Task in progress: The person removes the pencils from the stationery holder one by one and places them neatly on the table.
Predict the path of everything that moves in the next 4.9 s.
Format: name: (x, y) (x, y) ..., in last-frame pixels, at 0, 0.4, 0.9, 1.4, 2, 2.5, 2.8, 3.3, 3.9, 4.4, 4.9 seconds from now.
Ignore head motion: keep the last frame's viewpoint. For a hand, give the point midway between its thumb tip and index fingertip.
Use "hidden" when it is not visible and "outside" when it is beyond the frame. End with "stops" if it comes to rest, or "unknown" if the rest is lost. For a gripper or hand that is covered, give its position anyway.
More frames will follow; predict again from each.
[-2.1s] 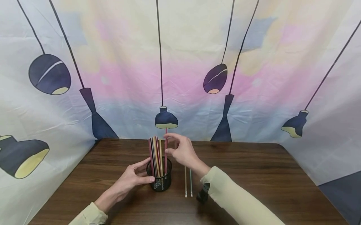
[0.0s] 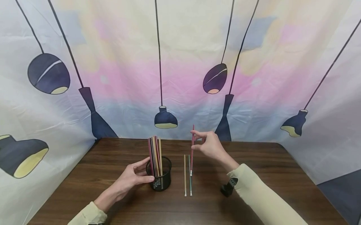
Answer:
red pencil: (192, 151) (196, 163) (197, 169) (197, 172) (196, 174) stops
right hand: (186, 139) (190, 151) (190, 159) (190, 162) (189, 164) (188, 165) (188, 166) (188, 166) (188, 166) (190, 165) (192, 161)

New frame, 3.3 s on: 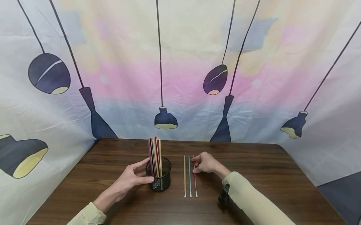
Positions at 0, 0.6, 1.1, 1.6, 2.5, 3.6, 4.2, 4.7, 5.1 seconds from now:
right hand: (188, 167) (188, 167) (189, 166) (192, 162) (175, 159) (157, 156) stops

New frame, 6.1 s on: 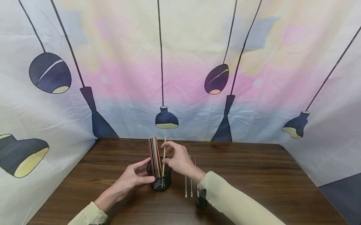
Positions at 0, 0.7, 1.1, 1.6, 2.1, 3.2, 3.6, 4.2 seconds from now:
yellow pencil: (164, 160) (164, 155) (165, 149) (170, 143) (182, 144) (203, 164) (203, 169) (203, 172)
right hand: (156, 154) (157, 147) (157, 140) (162, 135) (173, 134) (195, 155) (197, 160) (196, 165)

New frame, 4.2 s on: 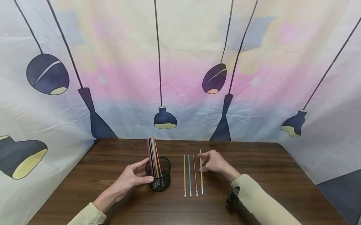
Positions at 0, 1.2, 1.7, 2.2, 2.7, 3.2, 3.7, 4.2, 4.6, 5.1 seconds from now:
right hand: (194, 165) (193, 167) (193, 168) (193, 167) (192, 161) (177, 159) (160, 158) (153, 157) stops

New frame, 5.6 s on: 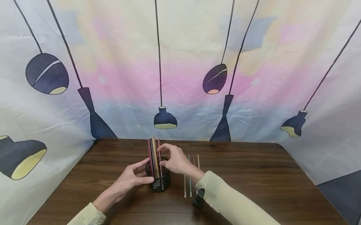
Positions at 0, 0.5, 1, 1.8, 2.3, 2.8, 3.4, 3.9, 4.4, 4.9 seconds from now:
red patterned pencil: (160, 161) (160, 161) (160, 161) (162, 159) (162, 156) (165, 151) (169, 145) (178, 141) (190, 147) (202, 158)
right hand: (153, 157) (153, 156) (152, 156) (154, 152) (154, 147) (157, 140) (162, 132) (171, 128) (184, 135) (196, 146)

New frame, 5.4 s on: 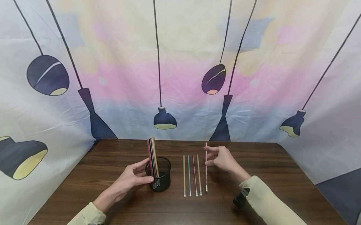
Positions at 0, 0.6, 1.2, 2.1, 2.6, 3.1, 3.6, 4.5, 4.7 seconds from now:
red patterned pencil: (206, 167) (206, 171) (205, 173) (205, 175) stops
right hand: (200, 156) (200, 160) (198, 164) (197, 166) (197, 167) (198, 167) (197, 167) (183, 162) (174, 163)

